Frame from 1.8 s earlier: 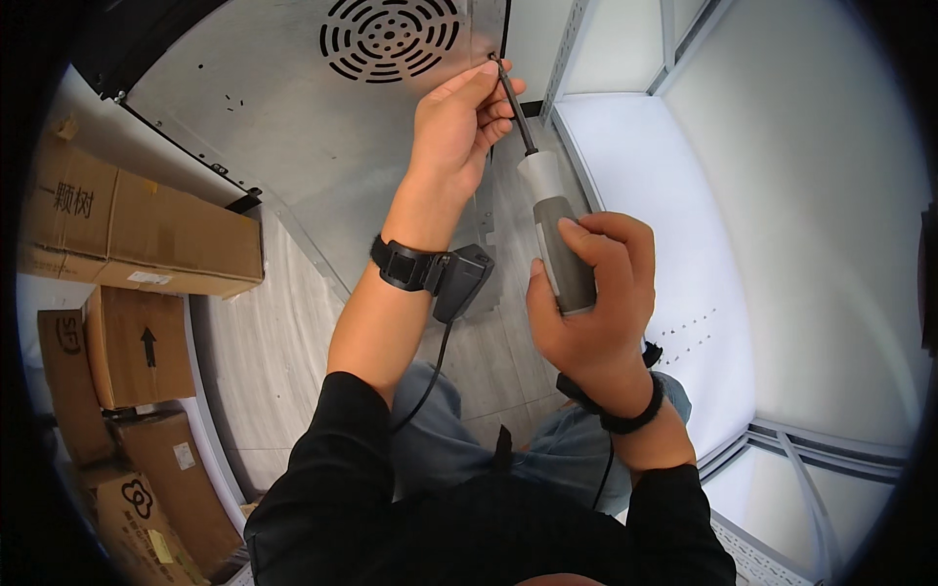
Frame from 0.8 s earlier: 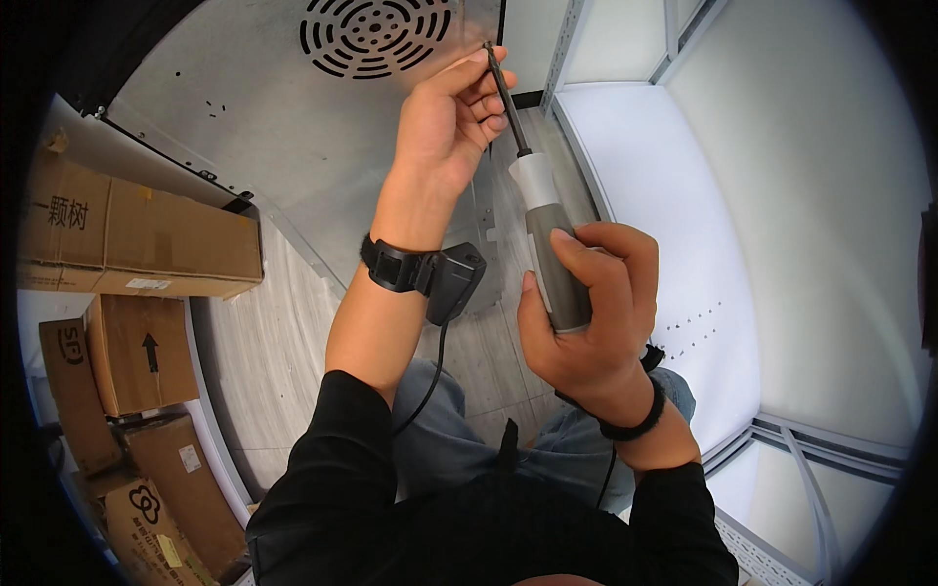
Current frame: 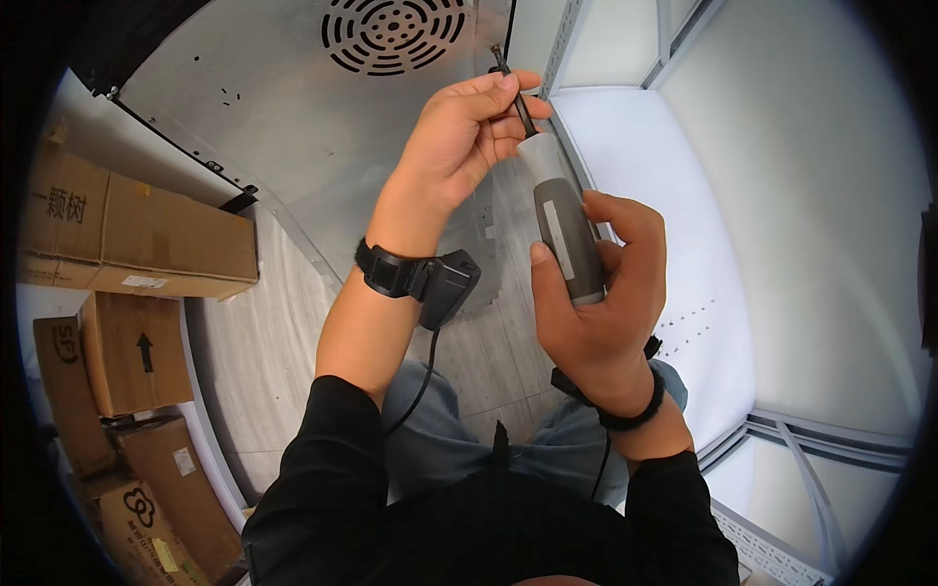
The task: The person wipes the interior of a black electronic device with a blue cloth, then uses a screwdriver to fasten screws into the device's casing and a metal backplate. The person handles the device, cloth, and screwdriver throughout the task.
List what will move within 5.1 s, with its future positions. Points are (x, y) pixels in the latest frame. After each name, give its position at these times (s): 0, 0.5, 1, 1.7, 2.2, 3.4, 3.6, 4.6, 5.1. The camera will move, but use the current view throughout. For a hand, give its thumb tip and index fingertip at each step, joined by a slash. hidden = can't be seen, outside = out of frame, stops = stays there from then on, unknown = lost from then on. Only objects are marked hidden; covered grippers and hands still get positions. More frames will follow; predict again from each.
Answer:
grey-handled screwdriver: (548, 173) (546, 172) (543, 169) (541, 167) (558, 164) (650, 190) (720, 248) (715, 342) (683, 298)
left hand: (509, 78)/(535, 81) (510, 72)/(535, 84) (507, 68)/(523, 85) (508, 71)/(527, 89) (519, 80)/(536, 84) (607, 125)/(594, 130) (700, 204)/(690, 205) (699, 279)/(699, 275) (647, 235)/(650, 238)
right hand: (546, 258)/(585, 196) (538, 257)/(579, 206) (535, 266)/(583, 210) (516, 270)/(585, 196) (521, 270)/(606, 249) (699, 220)/(689, 205) (738, 269)/(728, 258) (716, 353)/(712, 351) (692, 315)/(691, 300)

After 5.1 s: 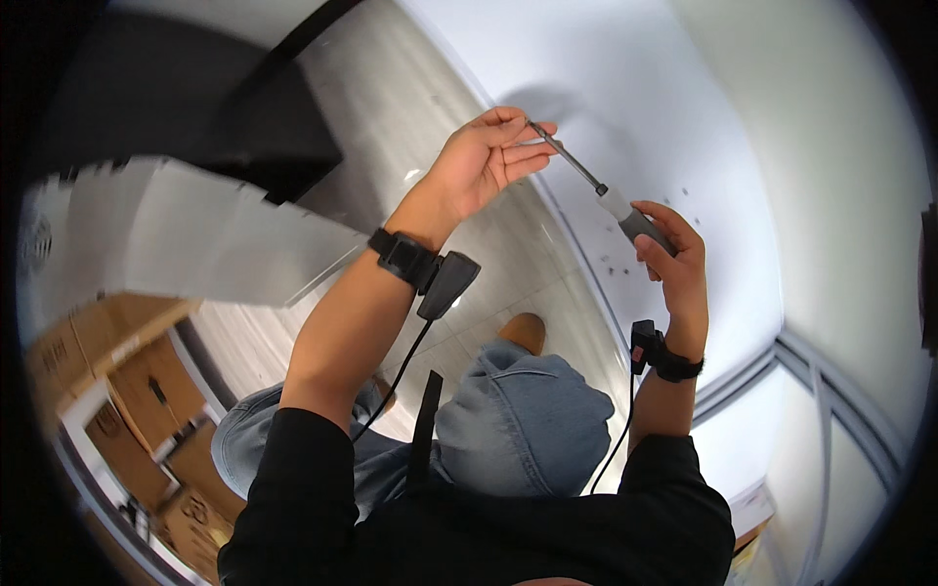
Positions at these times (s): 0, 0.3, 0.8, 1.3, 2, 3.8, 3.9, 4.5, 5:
grey-handled screwdriver: (620, 208) (472, 178) (318, 214) (130, 287) hidden (130, 298) (130, 298) (128, 301) (123, 301)
small dark screw: (528, 120) (337, 157) (253, 229) (132, 250) (115, 213) (96, 234) (96, 233) (98, 230) (93, 238)
left hand: (517, 118)/(526, 120) (329, 159)/(336, 157) (248, 230)/(251, 228) (132, 253)/(132, 248) (115, 222)/(122, 212) (110, 240)/(118, 230) (111, 240)/(119, 232) (103, 243)/(114, 242) (101, 245)/(111, 239)
right hand: (637, 238)/(638, 209) (506, 206)/(496, 169) (348, 229)/(328, 197) (145, 323)/(121, 288) unknown

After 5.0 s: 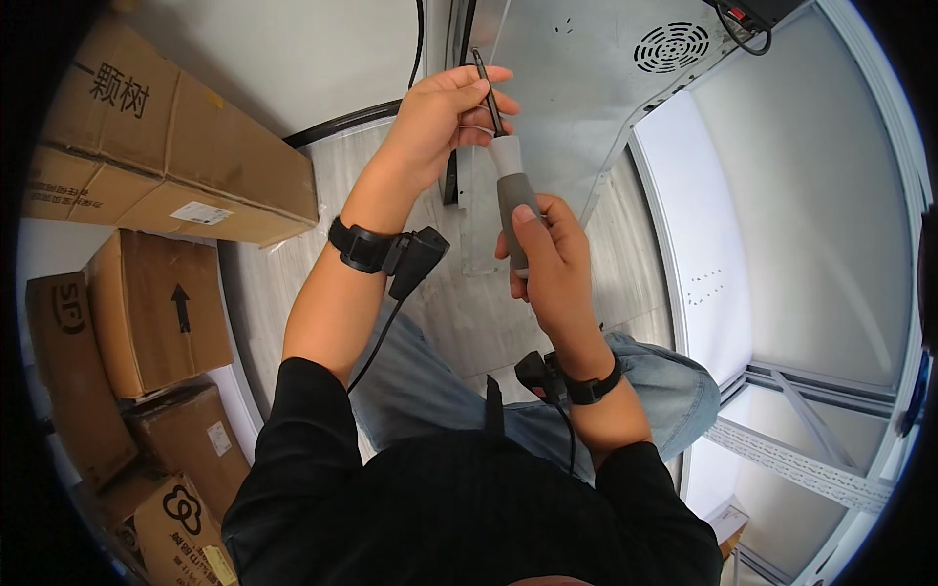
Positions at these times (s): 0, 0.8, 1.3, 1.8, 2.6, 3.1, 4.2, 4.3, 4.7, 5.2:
grey-handled screwdriver: (509, 163) (500, 159) (501, 165) (573, 216) (736, 306) (715, 323) (680, 247) (677, 243) (692, 217) (712, 207)
small dark screw: hidden hidden hidden hidden hidden hidden (647, 202) (637, 199) (633, 183) (679, 117)
left hand: (494, 72)/(506, 81) (491, 71)/(501, 73) (499, 75)/(492, 66) (559, 148)/(544, 139) (705, 282)/(703, 276) (712, 279)/(712, 272) (641, 197)/(647, 201) (632, 195)/(638, 200) (628, 176)/(635, 182) (678, 111)/(680, 119)
right hand: (513, 212)/(511, 209) (531, 205)/(490, 217) (504, 230)/(501, 211) (588, 255)/(584, 231) (740, 319)/(734, 312) (717, 332)/(711, 329) (692, 257)/(685, 249) (689, 252)/(682, 244) (707, 229)/(703, 217) (719, 244)/(718, 220)

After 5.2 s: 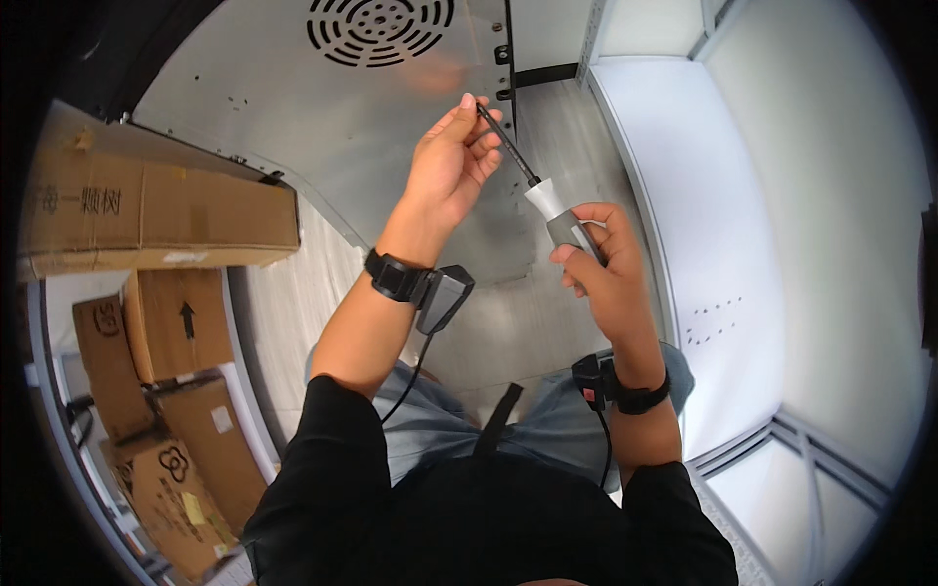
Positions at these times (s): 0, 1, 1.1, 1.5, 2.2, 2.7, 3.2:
grey-handled screwdriver: (548, 201) (528, 195) (526, 193) (523, 193) stops
small dark screw: (478, 104) (499, 77) (500, 77) (506, 81) stops
left hand: (467, 99)/(487, 105) (493, 85)/(509, 87) (491, 89)/(507, 91) (499, 96)/(515, 98) (504, 98)/(517, 107) (505, 99)/(523, 102) (510, 97)/(515, 105)
right hand: (563, 251)/(574, 218) (523, 238)/(546, 218) (519, 237)/(543, 217) (517, 236)/(524, 220) (545, 225)/(519, 225) (550, 222)/(521, 233) (529, 232)/(530, 227)

